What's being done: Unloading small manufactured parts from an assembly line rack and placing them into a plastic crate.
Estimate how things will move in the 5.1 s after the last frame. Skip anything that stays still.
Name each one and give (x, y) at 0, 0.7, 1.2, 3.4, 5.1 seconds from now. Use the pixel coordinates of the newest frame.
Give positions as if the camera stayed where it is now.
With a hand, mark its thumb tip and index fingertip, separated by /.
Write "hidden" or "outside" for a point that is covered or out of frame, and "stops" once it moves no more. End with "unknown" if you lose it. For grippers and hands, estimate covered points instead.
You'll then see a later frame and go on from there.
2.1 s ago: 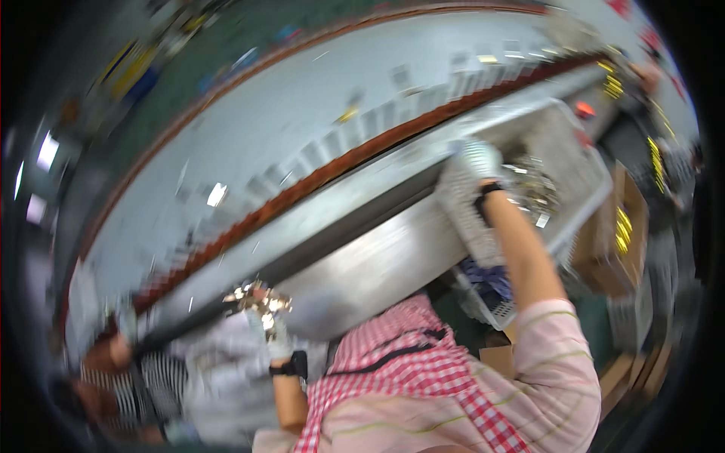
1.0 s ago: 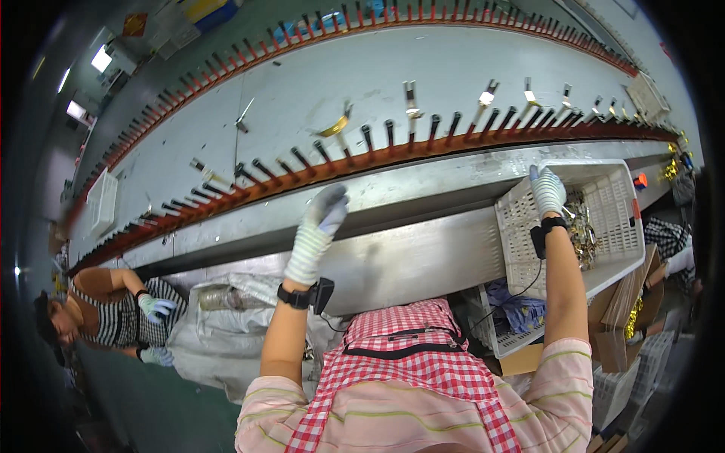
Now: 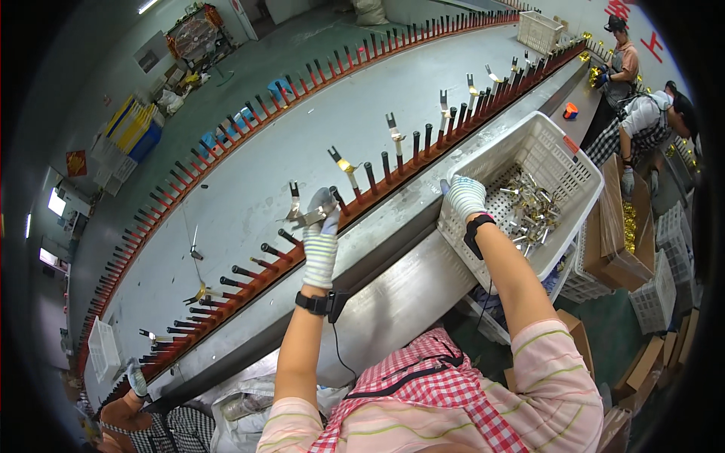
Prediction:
bunch of metal clips: (314, 213) (320, 155) (384, 125) (465, 66) (567, 28)
left hand: (332, 213)/(324, 197) (342, 153)/(333, 145) (408, 124)/(400, 115) (481, 74)/(472, 73) (578, 38)/(569, 33)
right hand: (446, 181)/(456, 185) (469, 153)/(479, 160) (491, 142)/(493, 146) (572, 86)/(575, 93) (579, 72)/(582, 80)

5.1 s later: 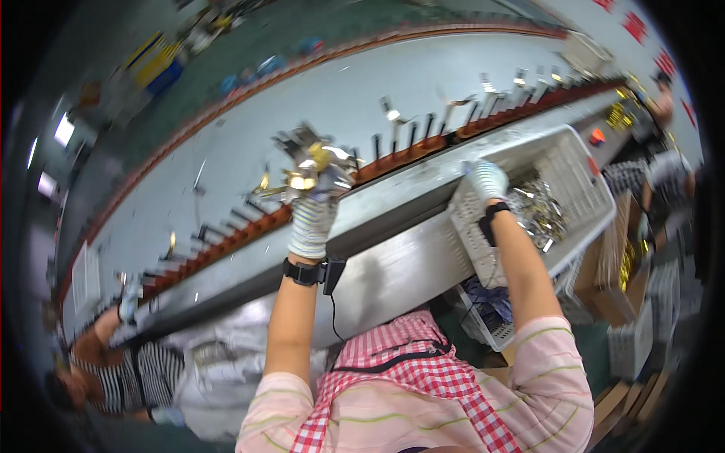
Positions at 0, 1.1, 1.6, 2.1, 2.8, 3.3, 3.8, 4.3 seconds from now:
bunch of metal clips: hidden hidden (384, 132) (399, 110) (469, 102) (511, 86) (525, 89) (521, 77)
left hand: (336, 177)/(332, 164) (353, 250)/(346, 232) (397, 146)/(389, 134) (413, 117)/(404, 107) (476, 110)/(465, 103) (521, 93)/(511, 78) (534, 94)/(530, 90) (532, 80)/(528, 79)
right hand: (468, 163)/(479, 172) (489, 165)/(501, 171) (501, 161)/(509, 169) (520, 150)/(527, 159) (547, 136)/(551, 144) (561, 127)/(565, 136) (571, 121)/(574, 129) (580, 115)/(583, 122)

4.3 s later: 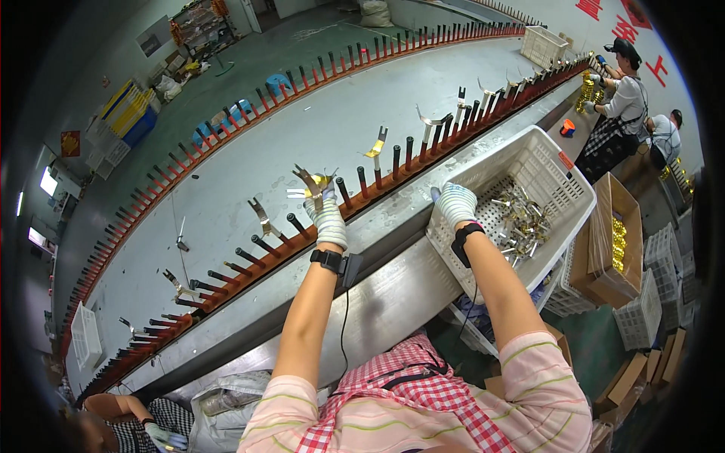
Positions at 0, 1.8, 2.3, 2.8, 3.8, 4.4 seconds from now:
bunch of metal clips: (313, 186) (398, 228) hidden hidden hidden hidden
bunch of metal clips: hidden hidden hidden hidden (411, 129) (511, 116)
left hand: (334, 180)/(330, 179) (387, 225)/(390, 217) (333, 389)/(309, 391) (462, 263)/(446, 241) (423, 133)/(414, 134) (521, 121)/(515, 116)
right hand: (442, 191)/(454, 196) (505, 153)/(512, 158) (520, 158)/(528, 162) (529, 161)/(535, 167) (541, 154)/(546, 160) (551, 144)/(555, 152)

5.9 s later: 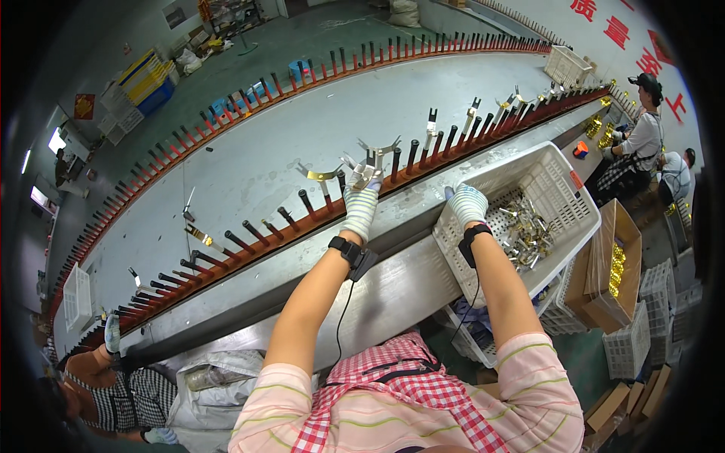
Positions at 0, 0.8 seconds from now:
bunch of metal clips: (366, 170) (386, 128)
left hand: (375, 173)/(369, 164) (407, 132)/(399, 123)
right hand: (450, 189)/(462, 195) (492, 164)/(501, 172)

